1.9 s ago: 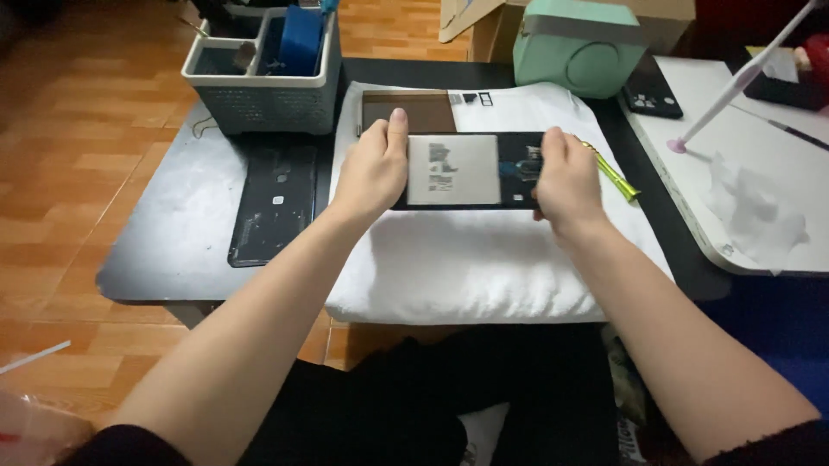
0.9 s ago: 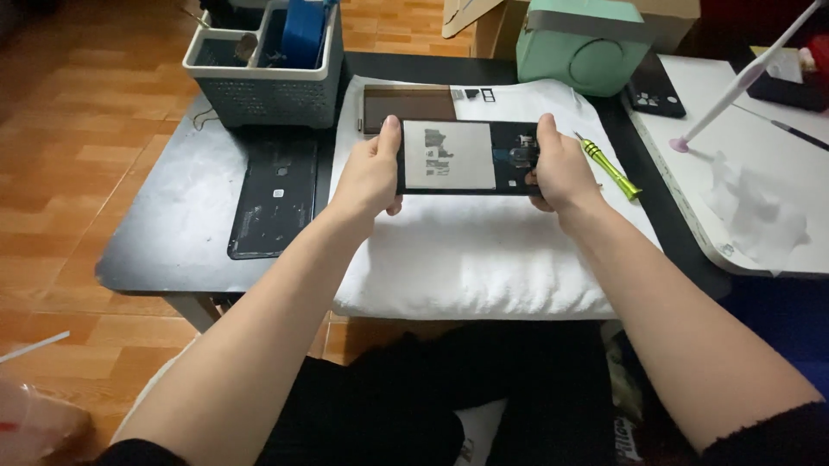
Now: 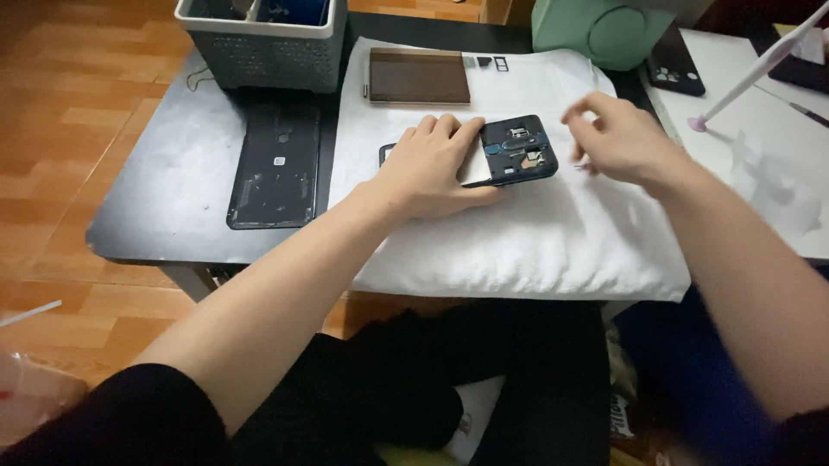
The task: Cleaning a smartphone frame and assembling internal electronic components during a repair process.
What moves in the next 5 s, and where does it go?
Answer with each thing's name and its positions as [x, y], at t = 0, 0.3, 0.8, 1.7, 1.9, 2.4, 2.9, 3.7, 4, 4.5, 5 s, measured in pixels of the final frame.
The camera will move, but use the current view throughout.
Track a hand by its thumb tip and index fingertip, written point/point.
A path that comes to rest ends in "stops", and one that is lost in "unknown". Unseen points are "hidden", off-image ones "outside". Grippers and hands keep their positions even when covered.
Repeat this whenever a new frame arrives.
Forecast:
opened black smartphone: [471, 158] [464, 170] [463, 173] [463, 172] [462, 172] [466, 174] [464, 178] [458, 168] stops
thin silver screwdriver bit: [600, 162] [588, 166] [545, 157] [547, 143] [541, 157] [529, 142] [507, 137] [473, 130] [478, 128] [478, 128] [495, 118]
left hand: [503, 196]/[482, 122] [506, 210]/[482, 134] [504, 196]/[479, 144] [475, 178]/[456, 136] [476, 179]/[457, 133] [501, 178]/[462, 135] [496, 184]/[467, 144] [370, 72]/[383, 75] [386, 95]/[385, 88] [381, 94]/[377, 90] [425, 88]/[425, 84]
right hand: [571, 119]/[571, 122] [589, 169]/[592, 171] [523, 190]/[509, 145] [522, 192]/[515, 136] [521, 190]/[513, 149] [511, 194]/[507, 137] [500, 208]/[497, 157] [476, 129]/[470, 129] [480, 128]/[470, 123] [479, 126]/[470, 122] [502, 98]/[496, 121]

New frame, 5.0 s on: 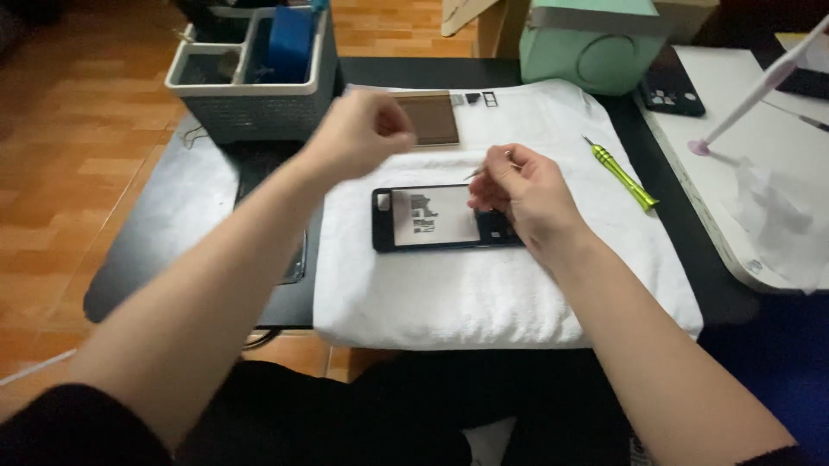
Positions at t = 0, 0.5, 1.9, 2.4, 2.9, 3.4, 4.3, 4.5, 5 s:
thin silver screwdriver bit: [482, 170] [477, 150] [474, 133] [480, 131] [485, 136] [517, 190] [544, 160] [536, 161] [525, 170]
left hand: [412, 141]/[412, 136] [448, 157]/[448, 146] [448, 142]/[448, 136] [451, 149]/[453, 146] [460, 158]/[445, 152] [452, 207]/[454, 179] [423, 179]/[431, 163] [436, 188]/[438, 213] [427, 189]/[440, 204]
right hand: [488, 148]/[485, 171] [491, 129]/[473, 150] [474, 108]/[462, 134] [477, 106]/[472, 141] [487, 109]/[483, 134] [506, 167]/[511, 186] [539, 133]/[542, 155] [531, 135]/[534, 154] [517, 149]/[522, 168]

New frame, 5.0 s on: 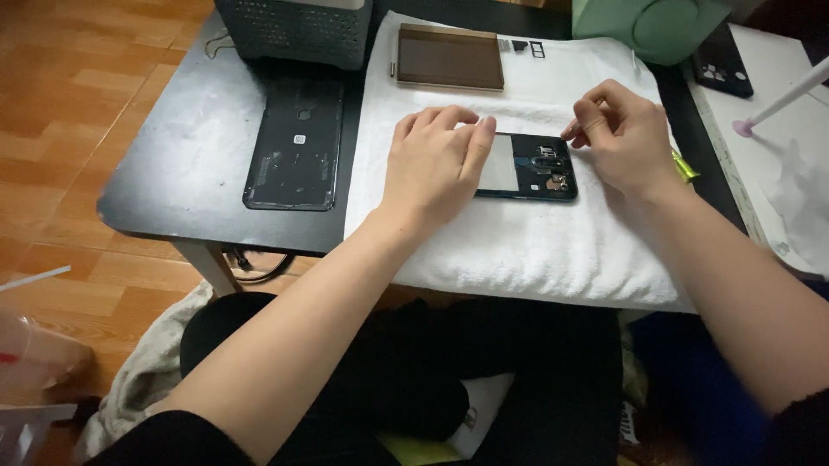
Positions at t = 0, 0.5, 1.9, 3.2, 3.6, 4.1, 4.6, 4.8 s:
thin silver screwdriver bit: [579, 124] [573, 125] [569, 126] [562, 135] [565, 135] [564, 137] [579, 120] [576, 136]
left hand: [486, 125]/[487, 148] [474, 116]/[473, 162] [473, 116]/[470, 165] [494, 166]/[482, 142] [500, 169]/[483, 145] [501, 172]/[483, 149] [457, 118]/[462, 111] [400, 60]/[406, 61]
right hand: [574, 100]/[575, 122] [567, 109]/[570, 126] [572, 128]/[574, 129] [557, 131]/[587, 145] [576, 133]/[574, 131] [569, 132]/[577, 137] [577, 113]/[584, 130] [555, 137]/[554, 148]

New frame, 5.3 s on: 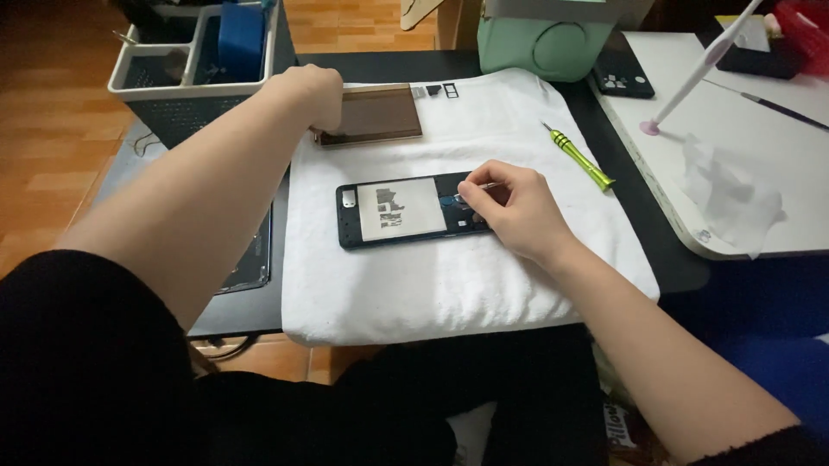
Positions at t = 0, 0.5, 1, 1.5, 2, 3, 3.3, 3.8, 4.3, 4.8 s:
thin silver screwdriver bit: [482, 188] [478, 190] [479, 188] [479, 189] [486, 173] [475, 144] [461, 149] stops
left hand: [318, 129]/[330, 109] [320, 121]/[324, 105] [319, 126]/[327, 107] [321, 136]/[328, 128] [359, 106]/[355, 104] [432, 188]/[441, 164] [435, 190]/[440, 144] [439, 192]/[451, 138] [443, 196]/[455, 144] [442, 194]/[450, 129]
right hand: [462, 188]/[463, 199] [460, 187]/[463, 202] [461, 186]/[464, 200] [460, 187]/[463, 201] [463, 178]/[466, 178] [455, 137]/[466, 149] [446, 149]/[452, 155] [449, 150]/[450, 153] [448, 162]/[452, 168] [440, 160]/[445, 166]

